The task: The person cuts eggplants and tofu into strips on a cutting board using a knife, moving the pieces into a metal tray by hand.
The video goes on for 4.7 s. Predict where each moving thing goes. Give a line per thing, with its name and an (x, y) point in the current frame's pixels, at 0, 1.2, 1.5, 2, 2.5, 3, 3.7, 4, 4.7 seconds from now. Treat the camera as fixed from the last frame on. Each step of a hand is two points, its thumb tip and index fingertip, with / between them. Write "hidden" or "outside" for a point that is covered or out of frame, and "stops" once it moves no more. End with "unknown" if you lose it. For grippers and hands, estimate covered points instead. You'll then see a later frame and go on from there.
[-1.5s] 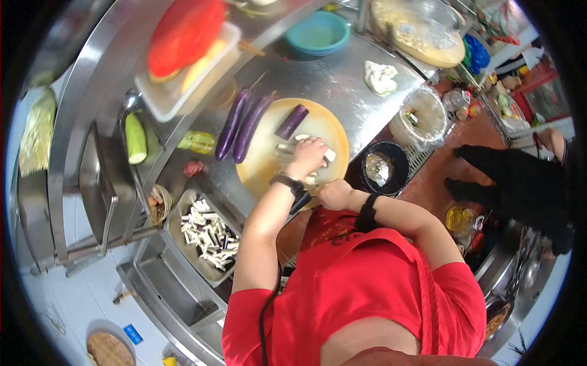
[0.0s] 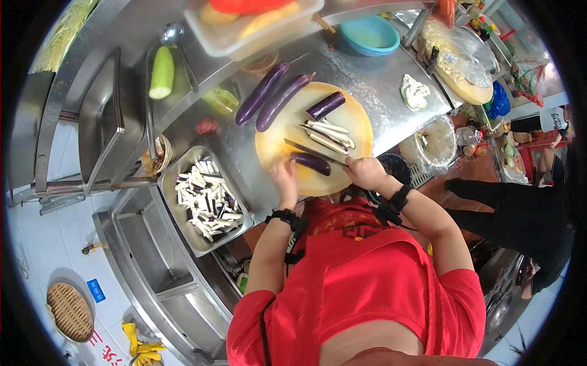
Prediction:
steel cleaver knife: (310, 151) (301, 157) (304, 152) (306, 154) (328, 156) (348, 178) (391, 148) (365, 140) (338, 140)
bunch of eggplant strips: (329, 135) (329, 135) (329, 135) (329, 135) (329, 135) (326, 143) (327, 146) (322, 147) (315, 149)
left hand: (293, 162)/(288, 159) (295, 163)/(291, 163) (293, 162)/(289, 163) (297, 163)/(291, 160) (312, 144)/(310, 138) (306, 145)/(313, 135) (319, 162)/(338, 129) (328, 164)/(316, 131) (311, 163)/(297, 150)
right hand: (344, 171)/(351, 166) (331, 174)/(339, 170) (332, 172)/(339, 167) (334, 174)/(342, 170) (353, 173)/(356, 163) (385, 197)/(387, 185) (401, 187)/(404, 181) (383, 176)/(387, 171) (364, 174)/(368, 168)

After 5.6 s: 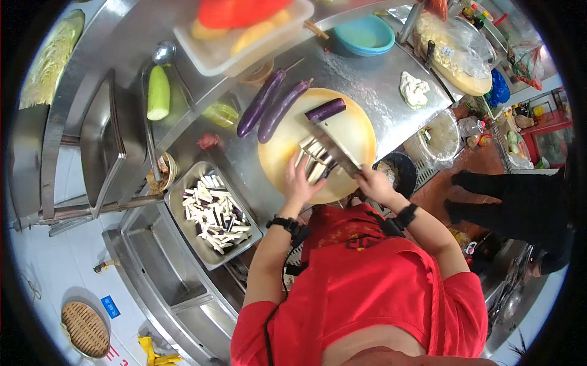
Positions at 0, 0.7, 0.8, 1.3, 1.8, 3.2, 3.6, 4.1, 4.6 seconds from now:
steel cleaver knife: (336, 149) (338, 186) (336, 187) (230, 193) (345, 148) (361, 147) (347, 153) (317, 169) (311, 170)
bunch of eggplant strips: (317, 158) (314, 150) (308, 149) (209, 200) hidden hidden hidden hidden hidden
short purple eggplant section: (326, 111) (326, 111) (326, 111) (326, 111) (326, 111) (322, 117) (303, 178) (307, 173) (307, 173)
left hand: (322, 180)/(305, 155) (331, 165)/(314, 150) (325, 166)/(304, 151) (218, 210)/(201, 213) (294, 156)/(292, 146) (316, 133)/(306, 116) (295, 181)/(298, 170) (296, 174)/(288, 170) (296, 175)/(288, 171)
right hand: (357, 178)/(362, 173) (343, 199)/(339, 193) (340, 200)/(337, 196) (267, 214)/(272, 207) (369, 178)/(374, 173) (379, 180)/(383, 169) (374, 176)/(378, 172) (353, 184)/(357, 178) (350, 183)/(354, 178)

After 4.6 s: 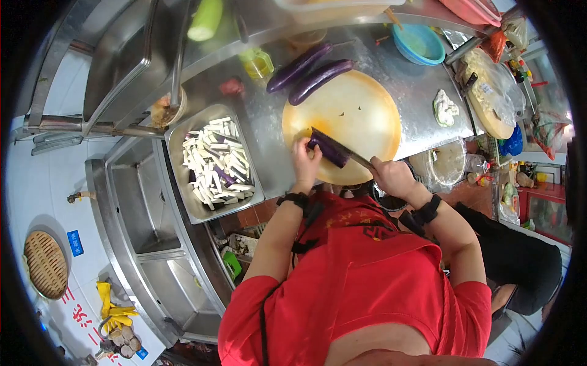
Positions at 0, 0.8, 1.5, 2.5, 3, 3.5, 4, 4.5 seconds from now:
steel cleaver knife: (338, 146) (326, 145) (354, 147) (334, 143) (332, 146) (347, 150) (334, 147) (333, 145)
short purple eggplant section: (329, 149) (329, 150) (336, 151) (338, 151) (335, 154) (341, 152) stops
left hand: (317, 147)/(310, 141) (318, 149)/(310, 142) (333, 143)/(325, 132) (327, 146)/(319, 139) (321, 151)/(317, 142) (329, 157)/(328, 151) stops
right hand: (373, 171)/(378, 167) (355, 170)/(360, 166) (377, 173)/(382, 171) (361, 172)/(367, 169) (361, 173)/(363, 169) (371, 174)/(377, 172) (363, 171)/(367, 167) (361, 169)/(365, 166)

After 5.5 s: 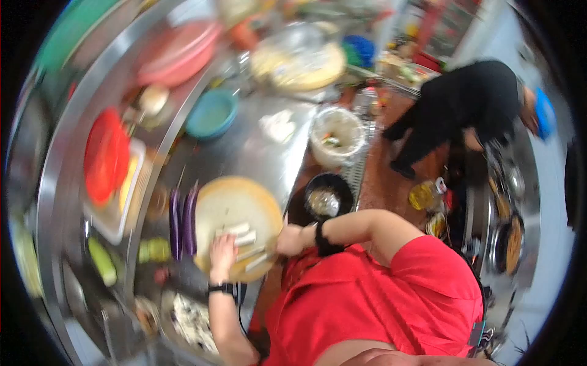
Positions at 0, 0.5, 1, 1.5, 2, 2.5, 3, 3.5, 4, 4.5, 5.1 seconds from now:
steel cleaver knife: (251, 253) (257, 256) (244, 219) (240, 224) (238, 241) (230, 242) (229, 245) (233, 249) (233, 249) (232, 233) (241, 251)
short purple eggplant section: (237, 236) (238, 226) (221, 245) (242, 245) (241, 245) (240, 245) (240, 247) (247, 264) (246, 257) (240, 251) (240, 257)
left hand: (235, 248)/(233, 237) (232, 236)/(232, 223) (216, 254)/(214, 237) (243, 261)/(244, 249) (232, 251)/(228, 254) (233, 252)/(229, 254) (230, 252)/(226, 255) (243, 271)/(234, 269) (247, 261)/(233, 255) (240, 259)/(232, 253) (234, 265)/(228, 267)
right hand: (286, 252)/(285, 249) (282, 252)/(278, 248) (276, 226)/(277, 225) (270, 227)/(274, 221) (269, 240)/(271, 233) (258, 241)/(261, 234) (260, 243)/(262, 237) (261, 246)/(265, 240) (264, 248)/(264, 240) (263, 235)/(264, 228) (269, 243)/(272, 235)

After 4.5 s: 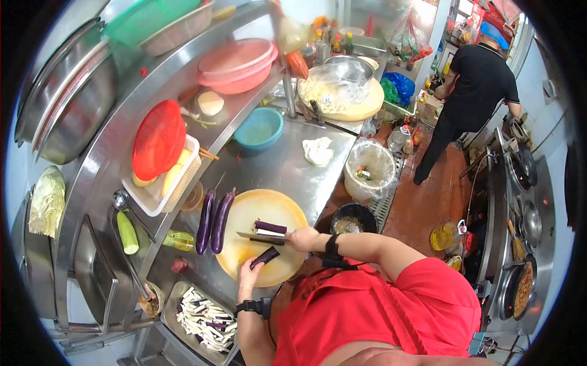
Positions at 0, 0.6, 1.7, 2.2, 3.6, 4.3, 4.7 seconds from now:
steel cleaver knife: (261, 238) (266, 256) (266, 254) (259, 251) (258, 244) (286, 241) (287, 213)
left hand: (262, 264)/(256, 257) (255, 269)/(249, 270) (258, 264)/(252, 264) (256, 264)/(252, 265) (238, 262)/(232, 259) (243, 242)/(241, 228) (242, 233)/(239, 218)
right hand: (289, 245)/(292, 240) (294, 253)/(298, 247) (294, 253)/(298, 247) (287, 253)/(289, 247) (288, 247)/(286, 239) (321, 241)/(319, 233) (324, 222)/(323, 214)

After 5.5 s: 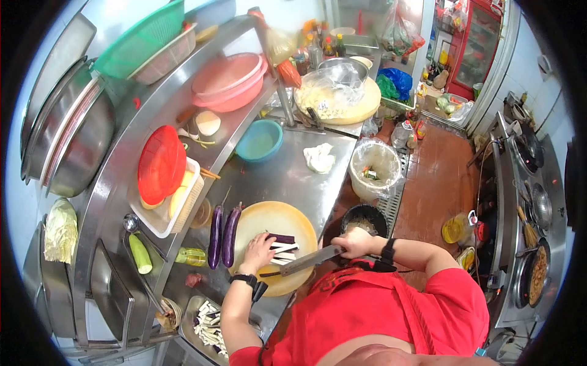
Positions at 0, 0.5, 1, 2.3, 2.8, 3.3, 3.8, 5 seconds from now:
steel cleaver knife: (307, 262) (316, 214) (307, 224) (281, 244) (279, 240) (280, 237) (278, 254) (298, 238)
left hand: (275, 252)/(273, 238) (284, 263)/(283, 238) (292, 258)/(276, 239) (271, 258)/(260, 259) (289, 271)/(267, 257) (285, 268)/(264, 259) (283, 273)/(265, 265) (289, 254)/(271, 244)
right hand: (343, 254)/(337, 245) (342, 235)/(343, 230) (328, 242)/(331, 236) (307, 257)/(306, 251) (307, 255)/(306, 248) (310, 250)/(309, 244) (310, 261)/(308, 255) (321, 254)/(316, 250)

